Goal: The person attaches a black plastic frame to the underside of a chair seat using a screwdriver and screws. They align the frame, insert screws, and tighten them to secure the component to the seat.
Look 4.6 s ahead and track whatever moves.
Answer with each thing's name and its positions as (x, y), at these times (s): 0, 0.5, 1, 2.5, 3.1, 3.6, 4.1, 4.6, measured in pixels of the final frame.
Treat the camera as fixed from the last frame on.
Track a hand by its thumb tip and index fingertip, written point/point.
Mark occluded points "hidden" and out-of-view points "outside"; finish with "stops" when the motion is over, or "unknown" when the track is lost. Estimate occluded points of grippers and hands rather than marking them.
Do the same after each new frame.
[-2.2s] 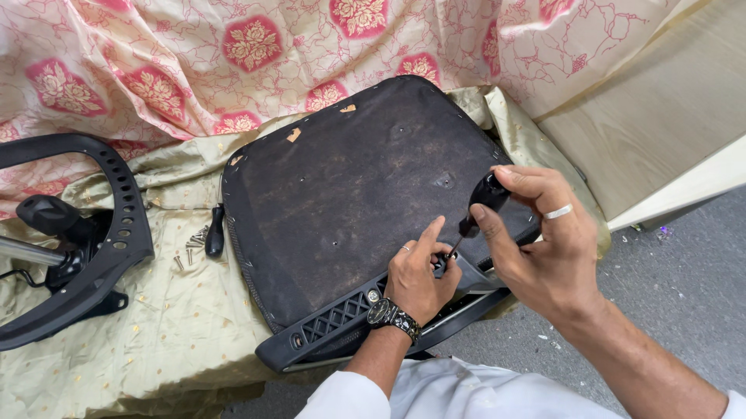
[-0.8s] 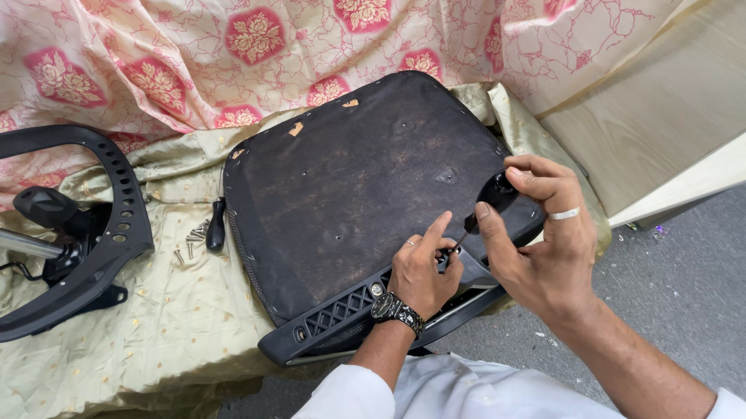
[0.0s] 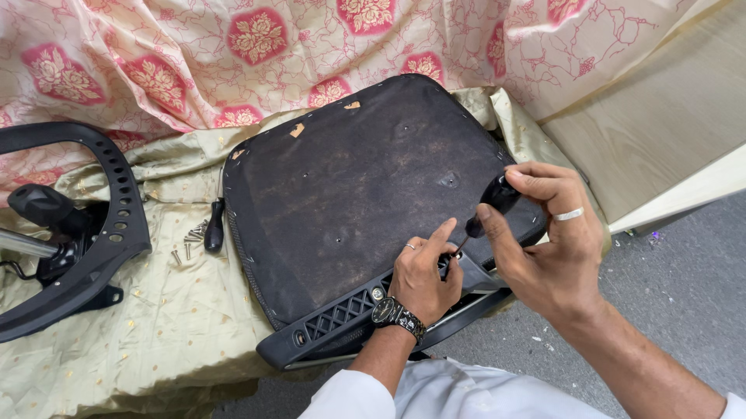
black-handled screwdriver: (488, 208) (489, 212) (489, 213) (487, 214) (489, 209) (486, 218) (491, 216) (485, 225)
right hand: (485, 211)/(516, 181) (478, 212)/(518, 182) (486, 222)/(514, 188) (476, 217)/(510, 181) (487, 221)/(516, 183) (476, 219)/(514, 186) (489, 220)/(521, 196) (474, 227)/(508, 202)

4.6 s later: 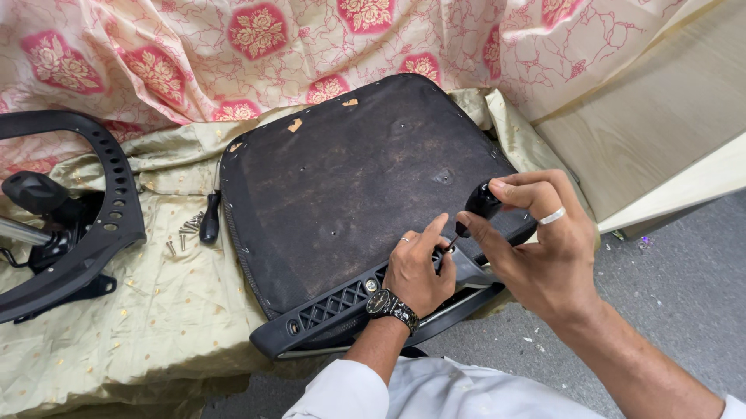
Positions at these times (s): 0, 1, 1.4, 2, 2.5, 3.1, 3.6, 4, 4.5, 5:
left hand: (444, 258)/(442, 214) (466, 284)/(450, 211) (466, 286)/(450, 212) (465, 285)/(450, 212) (466, 285)/(448, 212) (467, 284)/(451, 211) (466, 277)/(448, 214) (450, 254)/(450, 225) stops
right hand: (464, 215)/(497, 188) (468, 211)/(503, 186) (466, 211)/(502, 190) (466, 222)/(492, 191) (464, 209)/(496, 184) (479, 212)/(512, 188) (474, 212)/(510, 189) (469, 212)/(501, 187) (463, 208)/(499, 185) (471, 203)/(502, 179)

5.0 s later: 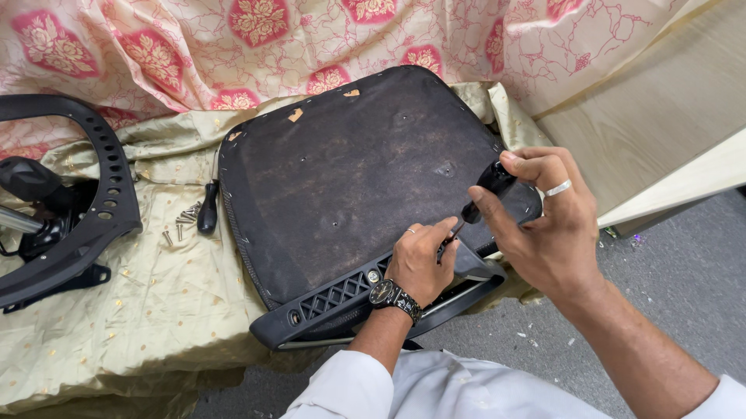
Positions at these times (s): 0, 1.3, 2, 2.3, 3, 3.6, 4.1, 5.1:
left hand: (455, 244)/(453, 218) (456, 244)/(454, 218) (454, 243)/(453, 217) (454, 242)/(453, 216) (454, 258)/(456, 222) (424, 273)/(434, 214) (434, 283)/(428, 215) (431, 278)/(428, 217)
right hand: (477, 193)/(510, 169) (475, 187)/(507, 160) (471, 201)/(498, 171) (478, 194)/(507, 172) (471, 196)/(500, 168) (477, 193)/(512, 169) (467, 208)/(490, 171) (464, 195)/(488, 171)

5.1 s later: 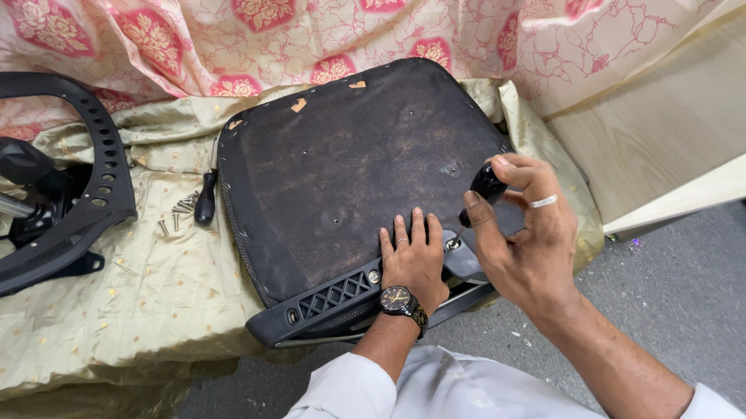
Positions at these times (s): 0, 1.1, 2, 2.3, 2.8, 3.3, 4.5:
black-handled screwdriver: (479, 198) (497, 193) (487, 193) (490, 192) (496, 189) (498, 190) (486, 188)
right hand: (471, 196)/(499, 173) (491, 186)/(527, 163) (479, 198)/(516, 164) (483, 191)/(519, 164) (501, 188)/(533, 161) (495, 190)/(531, 164) (485, 190)/(507, 159)

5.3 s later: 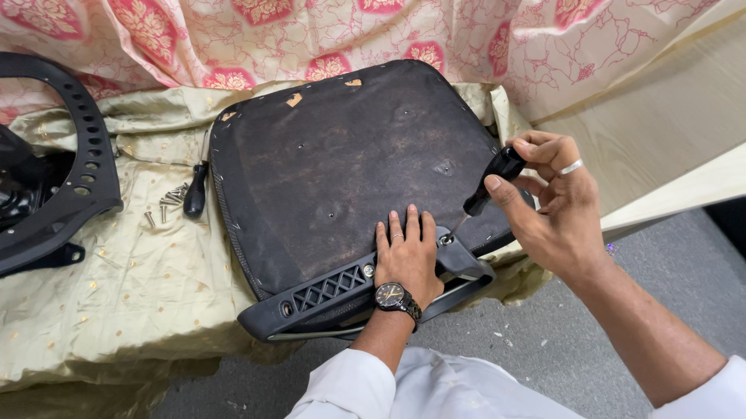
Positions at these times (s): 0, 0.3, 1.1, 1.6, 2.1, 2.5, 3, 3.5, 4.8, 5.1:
black-handled screwdriver: (488, 186) (488, 188) (509, 141) (420, 212) (393, 245) (399, 246) (399, 241) (423, 245) (351, 286) (343, 284)
silver screw: (149, 219) (149, 219) (149, 219) (149, 219) hidden hidden hidden (215, 198) (268, 266) (281, 293)
left hand: (427, 275)/(425, 212) (428, 273)/(427, 212) (435, 258)/(420, 205) (203, 226)/(202, 226) (176, 228)/(167, 215) (175, 217)/(171, 209) (179, 227)/(172, 224) (230, 193)/(232, 191) (274, 263)/(272, 255) (293, 289)/(290, 277)
right hand: (489, 182)/(519, 155) (483, 181)/(522, 165) (515, 113)/(542, 87) (389, 217)/(387, 205) (354, 238)/(360, 222) (363, 238)/(371, 222) (364, 230)/(371, 217) (383, 208)/(392, 198) (333, 323)/(334, 265) (323, 318)/(334, 261)

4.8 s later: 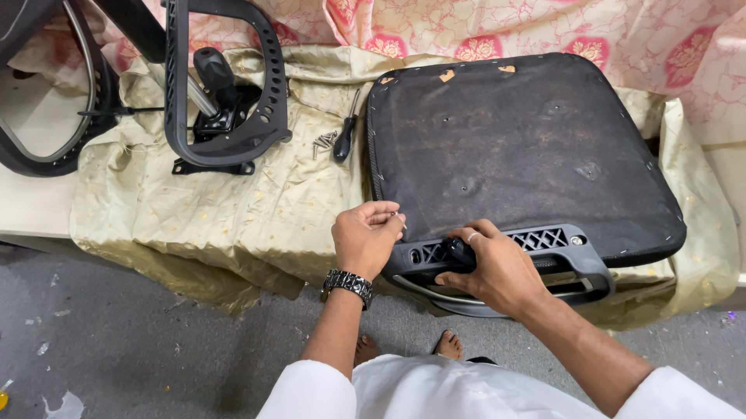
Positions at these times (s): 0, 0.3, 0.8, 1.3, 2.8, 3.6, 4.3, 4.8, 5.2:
black-handled screwdriver: (464, 256) (455, 252) (454, 254) (462, 253) (459, 208) (417, 206) stops
silver screw: (396, 216) (405, 242) (407, 255) (412, 253) (411, 252) stops
left hand: (400, 216)/(397, 208) (411, 243)/(410, 232) (414, 256)/(415, 248) (426, 261)/(421, 251) (430, 261)/(422, 250) (426, 260)/(418, 252) stops
right hand: (441, 284)/(451, 233) (430, 276)/(449, 230) (429, 278)/(447, 230) (432, 275)/(452, 232) (446, 211)/(493, 158) (401, 212)/(422, 149) (408, 218)/(424, 177) (422, 211)/(443, 179) (416, 215)/(436, 184)

